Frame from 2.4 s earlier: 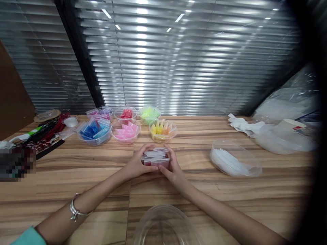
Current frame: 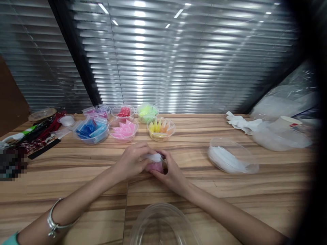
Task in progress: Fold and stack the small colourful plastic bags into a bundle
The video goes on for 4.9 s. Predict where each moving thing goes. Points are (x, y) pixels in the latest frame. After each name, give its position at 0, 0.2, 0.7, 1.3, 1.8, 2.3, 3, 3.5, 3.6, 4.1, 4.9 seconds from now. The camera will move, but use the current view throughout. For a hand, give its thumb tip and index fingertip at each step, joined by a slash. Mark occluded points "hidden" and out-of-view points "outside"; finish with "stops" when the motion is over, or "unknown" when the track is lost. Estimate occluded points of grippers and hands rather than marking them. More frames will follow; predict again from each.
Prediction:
bundle of small colourful plastic bags: (155, 163) (158, 163) (161, 163) (144, 172) (144, 157) (146, 157) stops
left hand: (152, 158)/(155, 156) (152, 156)/(151, 154) (145, 156)/(154, 156) (147, 158)/(144, 158) (142, 147)/(143, 146) (143, 148)/(144, 147) (143, 147)/(143, 144) (143, 147)/(143, 146) (143, 147)/(143, 146) stops
right hand: (152, 170)/(156, 152) (154, 170)/(161, 150) (155, 171)/(168, 154) (158, 187)/(158, 184) (154, 184)/(144, 176) (152, 181)/(142, 167) (154, 177)/(147, 162) (156, 179)/(146, 169) (156, 177)/(148, 167) (157, 175)/(152, 161) (156, 176)/(150, 166)

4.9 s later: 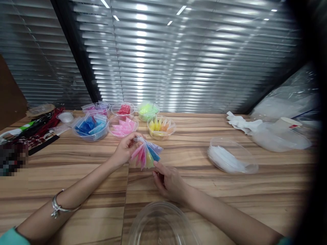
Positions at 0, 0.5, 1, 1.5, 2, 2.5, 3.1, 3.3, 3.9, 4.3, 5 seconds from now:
right hand: (156, 174)/(150, 164) (156, 174)/(148, 167) (156, 178)/(145, 167) (157, 176)/(148, 166) (157, 171)/(155, 156) (157, 174)/(150, 165) (157, 177)/(148, 171) (157, 177)/(149, 174) (157, 175)/(151, 163) (160, 170)/(157, 158) (158, 168)/(153, 158)

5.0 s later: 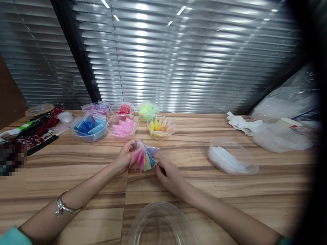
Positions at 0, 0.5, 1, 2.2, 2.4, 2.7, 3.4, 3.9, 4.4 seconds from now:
bundle of small colourful plastic bags: (144, 157) (146, 155) (152, 160) (154, 159) (153, 159) (152, 161) (155, 154) (155, 157) (155, 159)
left hand: (145, 149)/(142, 147) (143, 147)/(142, 144) (150, 156)/(146, 140) (154, 167)/(157, 150) (154, 169)/(156, 153) (152, 170)/(155, 150) (152, 163)/(153, 148) (152, 166)/(150, 157) (153, 170)/(152, 161)
right hand: (158, 169)/(153, 158) (157, 166)/(165, 145) (150, 169)/(153, 152) (156, 165)/(159, 148) (154, 166)/(154, 150) (151, 170)/(157, 146) (154, 163)/(157, 148) (156, 165)/(155, 152) (157, 168)/(155, 156)

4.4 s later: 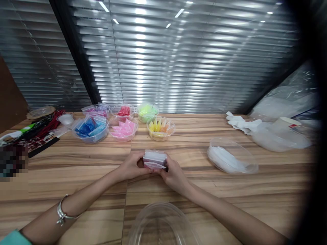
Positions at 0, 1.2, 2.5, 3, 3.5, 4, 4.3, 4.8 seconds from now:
bundle of small colourful plastic bags: (155, 160) (155, 160) (155, 159) (154, 153) (155, 154) stops
left hand: (153, 171)/(152, 162) (154, 170)/(154, 153) (155, 163)/(153, 156) (151, 156)/(150, 147) (154, 161)/(155, 147) (151, 165)/(154, 145) (154, 164)/(153, 144) (153, 167)/(155, 149)
right hand: (157, 169)/(154, 157) (157, 160)/(156, 152) (157, 159)/(156, 153) (155, 159)/(156, 148) (156, 165)/(160, 146) (155, 165)/(166, 141) (157, 163)/(167, 141) (154, 167)/(161, 144)

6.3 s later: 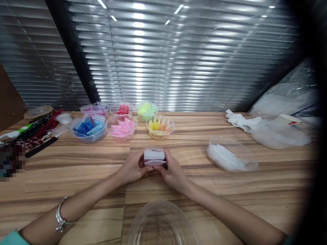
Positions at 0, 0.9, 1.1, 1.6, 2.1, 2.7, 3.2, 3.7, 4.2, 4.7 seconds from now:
left hand: (153, 168)/(154, 154) (154, 165)/(154, 148) (154, 165)/(154, 146) (156, 168)/(153, 142) (157, 171)/(148, 140) (157, 173)/(148, 141) (157, 173)/(148, 142) (156, 175)/(148, 143) (154, 160)/(155, 144) (153, 160)/(157, 146)
right hand: (157, 166)/(156, 155) (153, 165)/(156, 145) (152, 165)/(158, 143) (153, 169)/(160, 142) (154, 172)/(159, 145) (154, 172)/(162, 143) (154, 171)/(163, 143) (155, 171)/(164, 143) (159, 161)/(163, 139) (161, 154)/(158, 141)

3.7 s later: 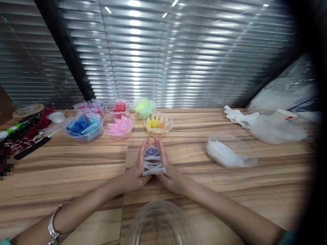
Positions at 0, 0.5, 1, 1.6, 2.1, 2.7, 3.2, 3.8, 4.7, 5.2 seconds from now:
bundle of small colourful plastic bags: (153, 161) (156, 154) (154, 158) (150, 161) (151, 162) (150, 163) (158, 151) (150, 155) stops
left hand: (154, 174)/(146, 141) (152, 159)/(153, 143) (151, 159)/(155, 145) (149, 153)/(150, 149) (147, 155)/(146, 141) (147, 155)/(144, 151) (148, 157)/(147, 140) (152, 160)/(145, 148) (155, 171)/(147, 146) (155, 165)/(148, 141)
right hand: (153, 170)/(162, 141) (157, 161)/(162, 137) (159, 153)/(157, 140) (157, 154)/(156, 148) (156, 158)/(152, 153) (153, 162)/(150, 150) (161, 151)/(161, 147) (156, 158)/(158, 144) (154, 165)/(156, 160) (158, 161)/(157, 160)

